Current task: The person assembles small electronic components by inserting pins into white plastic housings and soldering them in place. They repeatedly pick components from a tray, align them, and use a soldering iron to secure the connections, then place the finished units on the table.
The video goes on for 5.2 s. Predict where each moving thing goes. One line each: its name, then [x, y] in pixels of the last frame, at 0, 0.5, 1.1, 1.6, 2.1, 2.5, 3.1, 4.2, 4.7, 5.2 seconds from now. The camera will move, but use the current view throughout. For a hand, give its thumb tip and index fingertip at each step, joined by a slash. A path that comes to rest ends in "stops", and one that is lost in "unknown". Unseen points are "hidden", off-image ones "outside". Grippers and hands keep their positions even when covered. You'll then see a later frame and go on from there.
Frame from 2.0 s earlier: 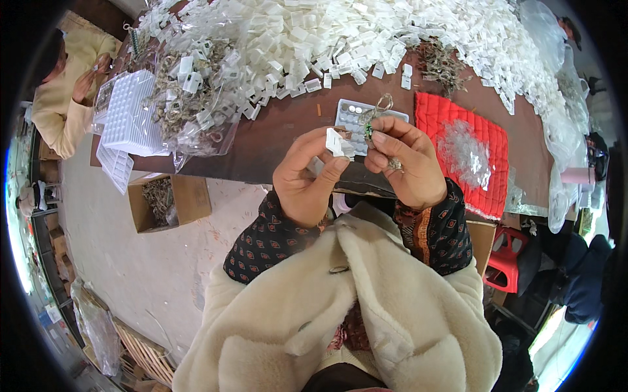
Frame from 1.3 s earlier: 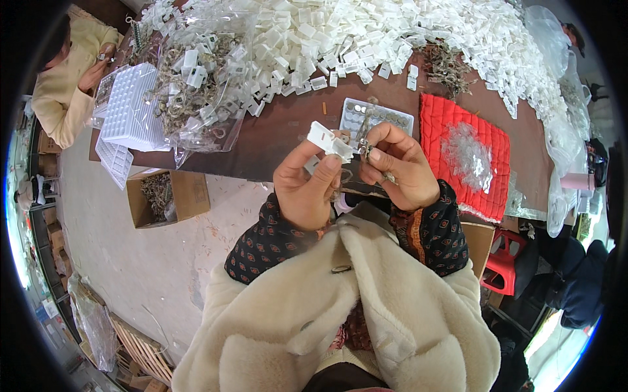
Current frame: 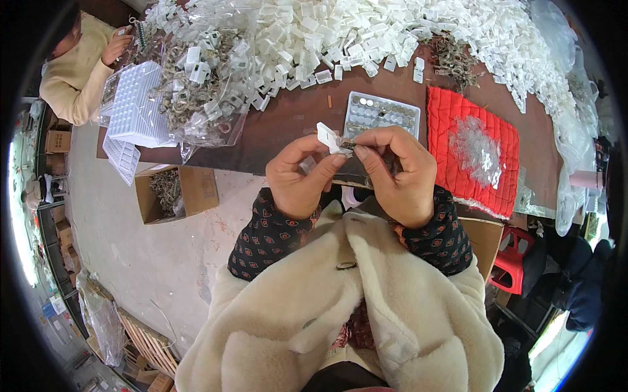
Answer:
white hinged plastic battery case: [332, 141] [331, 142] [327, 140] [325, 139] [334, 142] [348, 146] [359, 147] stops
coiled LED string with green circuit board: [349, 146] [345, 155] [344, 161] [346, 171] [349, 188] [355, 190] [359, 192] [360, 188] [357, 190] [354, 195]
left hand: [339, 157]/[332, 139] [337, 161]/[329, 145] [335, 160]/[318, 147] [327, 161]/[317, 148] [329, 160]/[325, 151] [340, 159]/[340, 150] [348, 156]/[351, 150] [350, 161]/[351, 151] [346, 157]/[350, 149] [344, 160]/[348, 155]
right hand: [362, 152]/[360, 141] [356, 160]/[354, 149] [349, 163]/[351, 145] [353, 159]/[358, 145] [366, 179]/[360, 161] [416, 126]/[415, 116] [408, 120]/[408, 115] [380, 161]/[371, 147] [416, 116]/[416, 108] [371, 159]/[370, 151]

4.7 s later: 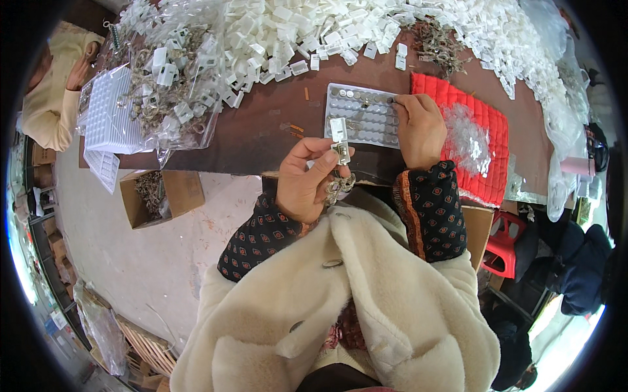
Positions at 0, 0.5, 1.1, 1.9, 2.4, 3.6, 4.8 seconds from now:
white hinged plastic battery case: [339, 141] [335, 141] [343, 154] [329, 163] [345, 166] [349, 167] [359, 174]
coiled LED string with green circuit board: [339, 186] [336, 191] [332, 199] [328, 200] [345, 200] [344, 200] [354, 204]
left hand: [326, 152]/[330, 142] [324, 155]/[328, 149] [326, 161]/[331, 158] [317, 156]/[336, 155] [329, 163]/[336, 160] [334, 162]/[342, 160] [345, 173]/[350, 165]
right hand: [400, 104]/[400, 96] [352, 153]/[351, 145] [345, 149]/[342, 137] [344, 183]/[342, 163] [451, 158]/[452, 149] [443, 152]/[445, 152] [393, 171]/[392, 166]

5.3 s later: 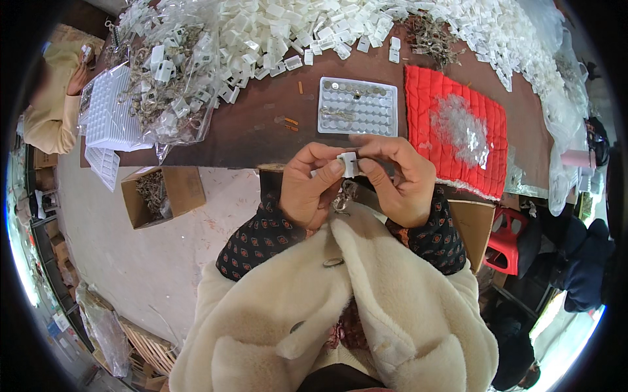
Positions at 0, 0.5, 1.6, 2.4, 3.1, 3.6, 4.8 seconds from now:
white hinged plastic battery case: [348, 165] [324, 150] [301, 154] hidden hidden [310, 169] [296, 171]
coiled LED string with green circuit board: [343, 196] [329, 187] [314, 191] hidden hidden hidden hidden
white hinged plastic battery case: [286, 66] [286, 66] [286, 66] [294, 63] [335, 133] [340, 147] [309, 142]
coiled LED string with green circuit board: [342, 110] [342, 110] [334, 155] [357, 133] [340, 207] [339, 172] [329, 158]
left hand: [337, 162]/[337, 153] [310, 140]/[324, 135] [322, 153]/[324, 139] [296, 71]/[288, 66] [312, 115]/[320, 99] [331, 164]/[332, 145] [319, 165]/[299, 150]
right hand: [362, 164]/[361, 152] [369, 106]/[374, 93] [342, 155]/[337, 139] [368, 141]/[369, 131] [348, 206]/[341, 197] [354, 173]/[348, 161] [334, 170]/[337, 152]

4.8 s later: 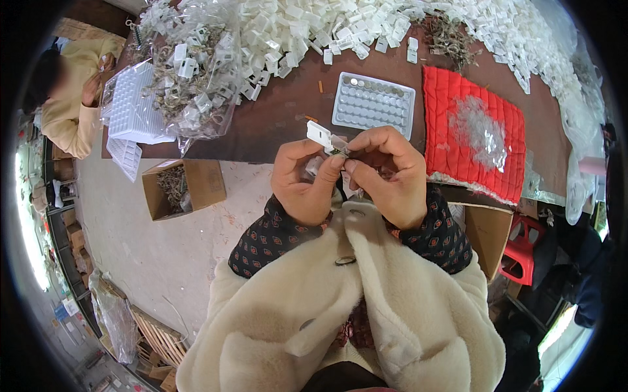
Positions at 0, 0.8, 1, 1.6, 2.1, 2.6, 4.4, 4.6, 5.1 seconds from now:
white hinged plastic battery case: [327, 138] [321, 132] [322, 125] [329, 123] [332, 121] [335, 118] [338, 123] [336, 124] [344, 135]
coiled LED string with green circuit board: [345, 155] [335, 179] [341, 173] [344, 167] [345, 168] [344, 164] [344, 174] [345, 174] [343, 185]
left hand: [337, 161]/[317, 146] [323, 153]/[314, 142] [322, 143]/[316, 135] [329, 142]/[322, 132] [328, 139]/[326, 131] [335, 142]/[332, 128] [333, 145]/[333, 134] [328, 141]/[333, 133] [334, 145]/[339, 140]
right hand: [350, 167]/[353, 149] [341, 166]/[342, 147] [371, 139]/[366, 123] [397, 92]/[395, 87] [395, 92]/[391, 84] [356, 136]/[350, 123] [361, 134]/[355, 126] [354, 142]/[347, 129] [356, 130]/[352, 118]

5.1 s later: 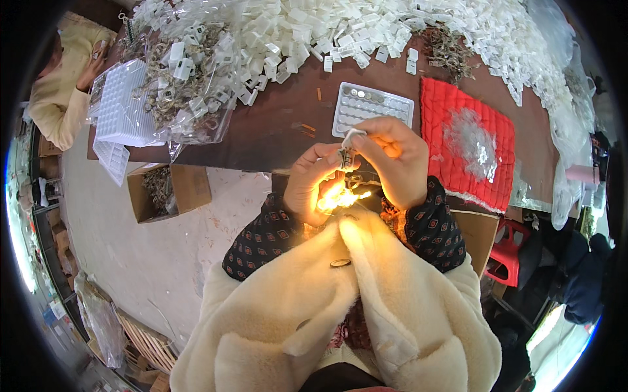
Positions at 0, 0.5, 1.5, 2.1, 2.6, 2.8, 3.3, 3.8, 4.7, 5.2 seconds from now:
white hinged plastic battery case: [348, 149] [338, 157] [365, 167] [367, 175] [363, 176] [351, 169] [334, 167] [334, 169] hidden hidden
coiled LED string with green circuit board: [341, 196] [343, 200] [365, 203] [365, 203] [354, 206] [350, 202] [347, 201] [349, 203] [345, 202] [340, 192]
white hinged plastic battery case: [411, 61] [411, 61] [411, 61] [411, 61] [411, 61] [411, 61] [418, 68] [384, 75] [346, 165] [335, 150]
small clear plastic tab: hidden hidden [422, 160] [376, 170] hidden hidden hidden hidden hidden hidden
left hand: [333, 155]/[338, 151] [327, 156]/[346, 148] [350, 166]/[356, 159] [356, 176]/[358, 166] [354, 175]/[352, 164] [336, 159]/[350, 147] [344, 165]/[343, 159] [346, 168]/[344, 160] [330, 153]/[349, 165] [337, 167]/[347, 148]
right hand: [356, 142]/[353, 129] [350, 165]/[347, 158] [427, 165]/[428, 159] [381, 172]/[379, 165] [375, 178]/[374, 166] [415, 105]/[411, 89] [426, 64]/[428, 55] [392, 83]/[377, 69] [376, 173]/[364, 160] [426, 31]/[424, 21]

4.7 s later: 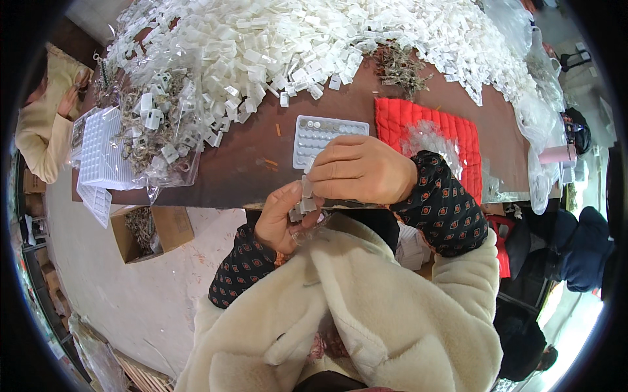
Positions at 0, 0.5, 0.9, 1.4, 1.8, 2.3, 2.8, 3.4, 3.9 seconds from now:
coiled LED string with green circuit board: [312, 228] [305, 220] [306, 217] [303, 224] [298, 228] hidden hidden hidden hidden
white hinged plastic battery case: [307, 194] [295, 181] [300, 176] [296, 179] [280, 190] [312, 219] [298, 211] [294, 199] [296, 192]
coiled LED string with green circuit board: hidden [380, 52] [385, 52] [327, 142] [327, 169] [324, 201] [318, 201] stops
left hand: [293, 185]/[312, 193] [299, 197]/[307, 179] [299, 188]/[310, 175] [300, 194]/[307, 176] [287, 203]/[290, 175] [320, 238]/[316, 209] [310, 224]/[307, 200] [305, 211]/[300, 187] [305, 209]/[299, 186]
right hand: [336, 199]/[322, 188] [377, 52]/[375, 42] [393, 43]/[388, 40] [344, 136]/[335, 133] [352, 161]/[342, 159] [329, 201]/[325, 191] [329, 202]/[328, 193] [328, 204]/[327, 195] [323, 203]/[321, 193]

